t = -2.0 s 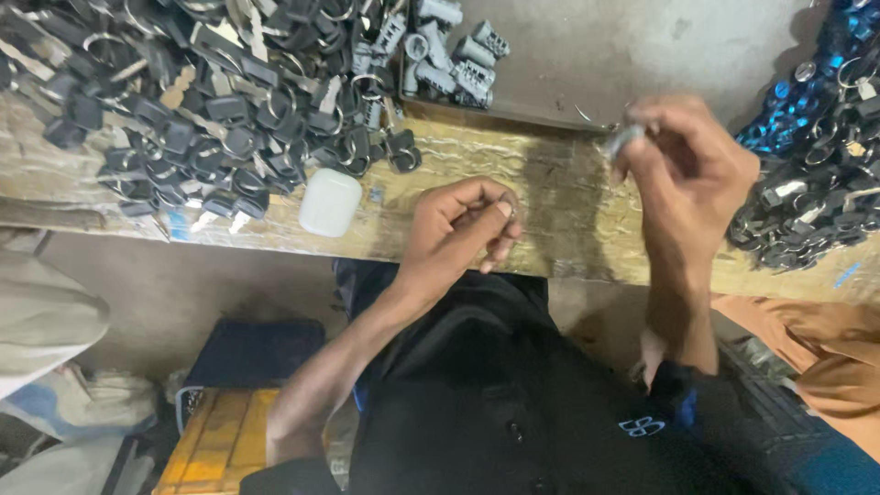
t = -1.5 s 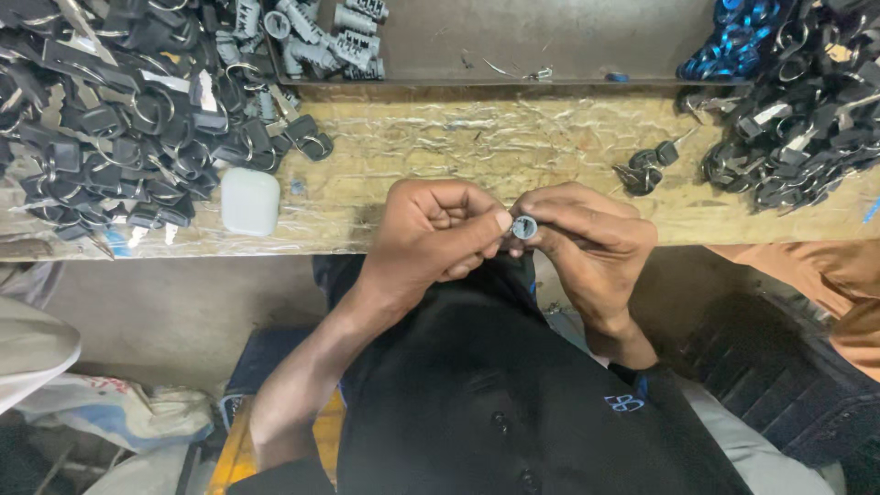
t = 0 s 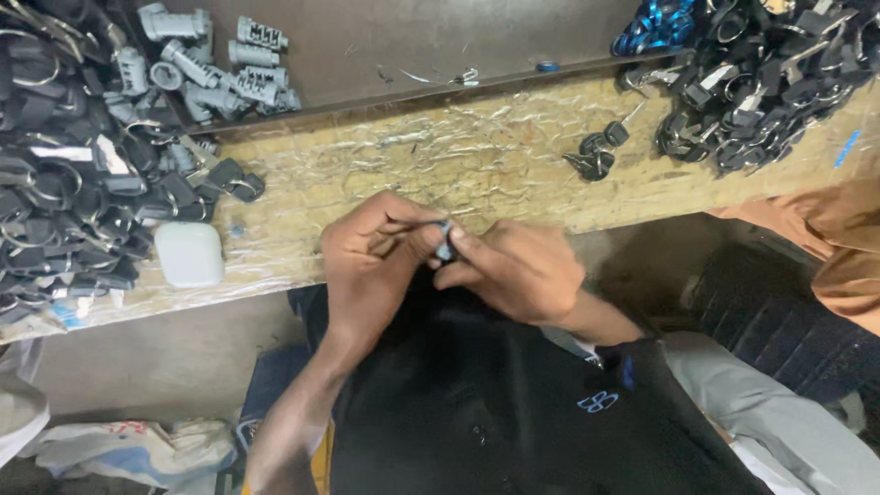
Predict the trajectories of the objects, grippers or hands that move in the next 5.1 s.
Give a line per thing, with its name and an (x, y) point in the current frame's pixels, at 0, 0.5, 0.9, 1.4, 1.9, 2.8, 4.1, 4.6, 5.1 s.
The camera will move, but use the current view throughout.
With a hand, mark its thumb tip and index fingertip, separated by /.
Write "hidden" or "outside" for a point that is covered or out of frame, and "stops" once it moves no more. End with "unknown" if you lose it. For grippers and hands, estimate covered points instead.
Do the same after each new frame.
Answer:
gray lock cylinder: (444, 245) (416, 174) (418, 173) (456, 225) (435, 284) (423, 221) hidden hidden hidden
blue lock cap: hidden hidden outside (470, 220) (455, 218) (428, 214) hidden hidden hidden
black-headed keys on a ring: hidden hidden hidden hidden hidden (592, 160) (485, 234) hidden hidden
left hand: (438, 229)/(440, 221) (410, 175)/(407, 167) (413, 177)/(409, 168) (446, 227)/(444, 223) (449, 265)/(456, 256) (421, 220)/(440, 212) (466, 244)/(465, 245) (424, 178)/(421, 185) (422, 165)/(429, 175)
right hand: (449, 246)/(461, 221) outside outside (477, 234)/(485, 224) (439, 282)/(459, 260) (615, 152)/(600, 133) (476, 240)/(475, 227) unknown

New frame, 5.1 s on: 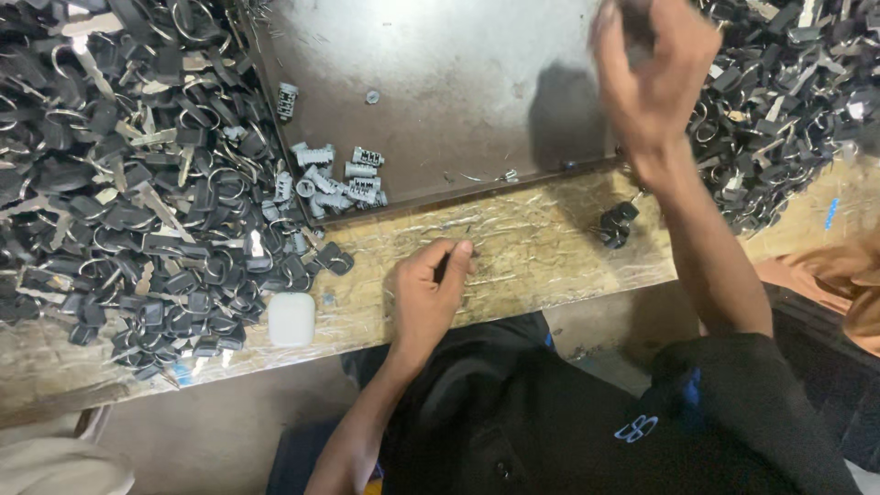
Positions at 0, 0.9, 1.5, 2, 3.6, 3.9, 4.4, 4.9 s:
left hand: (469, 246)/(474, 253) (437, 246)/(436, 244) (443, 250)/(442, 257) (461, 277)/(464, 277) (448, 242)/(448, 245) (451, 271)/(461, 268) (469, 291)/(478, 288) (463, 291)/(469, 288)

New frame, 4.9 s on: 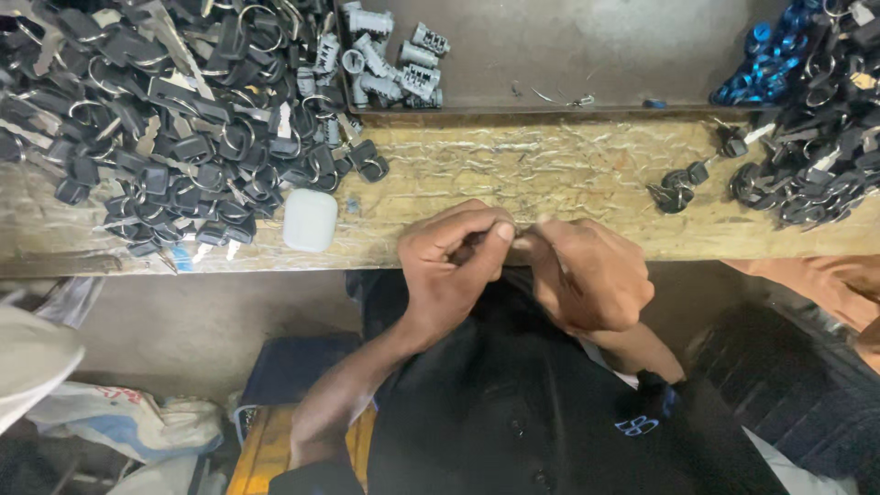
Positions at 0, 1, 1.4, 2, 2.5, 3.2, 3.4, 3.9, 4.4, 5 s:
gray lock cylinder: hidden hidden (562, 208) (537, 242) (528, 248) (488, 210) (489, 186) (494, 188) (493, 185) (479, 186)
left hand: (502, 226)/(508, 225) (439, 202)/(439, 210) (486, 227)/(497, 242) (511, 230)/(515, 242) (513, 243)/(503, 246) (483, 202)/(484, 197) (483, 184)/(483, 180) (486, 189)/(486, 183) (486, 185)/(487, 177) (478, 178)/(477, 171)

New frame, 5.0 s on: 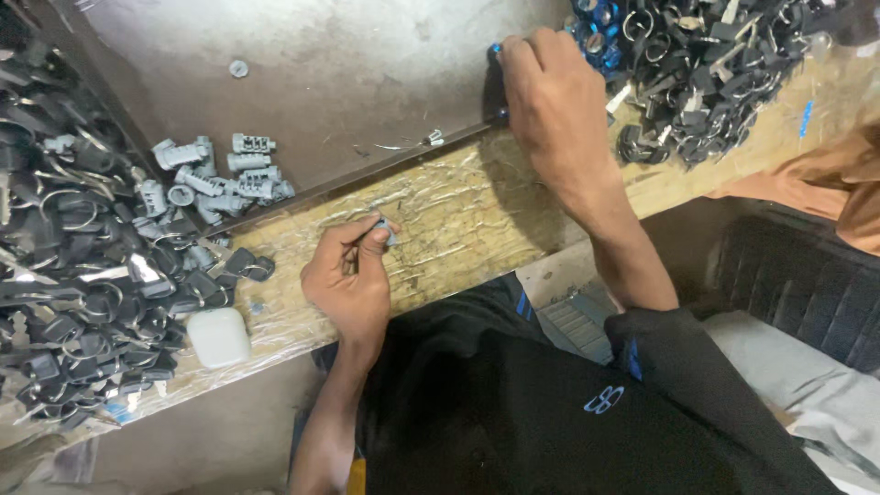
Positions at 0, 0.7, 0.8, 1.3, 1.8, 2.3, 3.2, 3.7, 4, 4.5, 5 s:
gray lock cylinder: (386, 231) (443, 313) (443, 319) (409, 266) (407, 269) (399, 289) hidden hidden hidden hidden hidden
blue lock cap: (495, 52) (443, 298) (439, 292) (418, 263) (413, 262) (407, 286) hidden hidden hidden hidden hidden
black-headed keys on a ring: (595, 118) (595, 118) (595, 118) (595, 118) (479, 256) (449, 295) hidden hidden hidden hidden hidden
left hand: (381, 225)/(377, 219) (439, 303)/(429, 292) (441, 304)/(440, 291) (417, 263)/(419, 255) (411, 265)/(419, 255) (407, 288)/(409, 275) (375, 238)/(375, 233) (388, 231)/(385, 226) (417, 235)/(424, 238) (363, 226)/(359, 221) (362, 235)/(364, 237)
right hand: (501, 70)/(509, 63) (451, 333)/(456, 292) (445, 331)/(457, 293) (529, 209)/(544, 191) (487, 247)/(479, 242) (451, 299)/(456, 291) unknown

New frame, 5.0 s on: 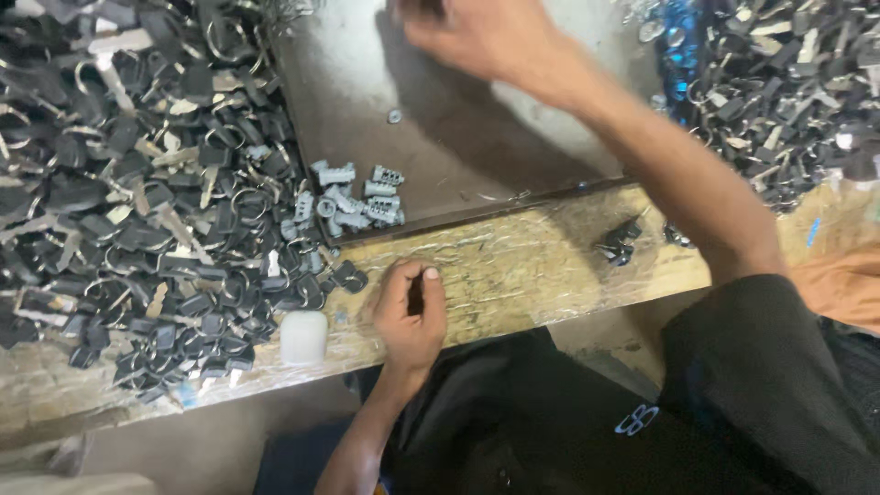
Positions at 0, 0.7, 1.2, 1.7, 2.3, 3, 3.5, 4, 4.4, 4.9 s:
gray lock cylinder: (388, 176) (388, 176) (388, 176) (388, 176) (388, 176) (388, 176) (388, 176) (437, 152) (513, 284) (519, 304)
left hand: (430, 269)/(430, 271) (460, 298)/(464, 305) (458, 271)/(457, 275) (455, 267)/(451, 265) (437, 284)/(450, 285) (461, 299)/(470, 291) (450, 281)/(456, 279) (427, 266)/(434, 269) (485, 271)/(498, 285) (496, 299)/(500, 305)
right hand: (405, 54)/(400, 44) (484, 307)/(475, 304) (496, 238)/(494, 229) (382, 52)/(360, 47) (465, 299)/(476, 289) (483, 311)/(498, 309) (460, 290)/(460, 275) (456, 166)/(441, 140) (515, 279)/(519, 254) (517, 304)/(523, 280)

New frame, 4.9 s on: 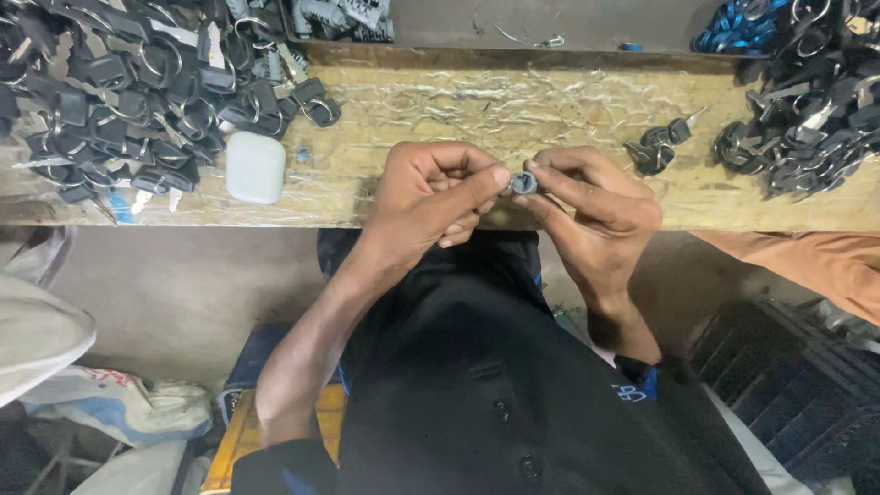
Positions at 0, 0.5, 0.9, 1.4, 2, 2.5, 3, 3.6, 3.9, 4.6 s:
gray lock cylinder: (523, 183) (514, 183) (511, 180) (473, 154) (467, 137) (462, 125) (512, 215) (547, 233) (493, 190) (471, 196)
blue lock cap: hidden hidden hidden hidden outside outside (517, 211) (541, 234) (488, 192) (476, 196)
black-headed keys on a ring: (650, 158) (650, 158) (650, 158) (650, 158) (650, 158) (650, 158) (650, 158) (650, 158) (659, 160) (524, 208)
left hand: (497, 177)/(501, 190) (496, 174)/(492, 185) (494, 172)/(481, 172) (463, 151)/(465, 143) (462, 148)/(458, 137) (458, 134)/(453, 122) (495, 214)/(495, 206) (550, 237)/(558, 233) (490, 195)/(492, 188) (475, 205)/(480, 185)
right hand: (522, 197)/(535, 165) (513, 193)/(523, 163) (506, 195)/(516, 166) (564, 125)/(571, 101) outside outside (522, 223)/(534, 207) (537, 253)/(548, 250) (636, 208)/(636, 180) (522, 215)/(529, 200)

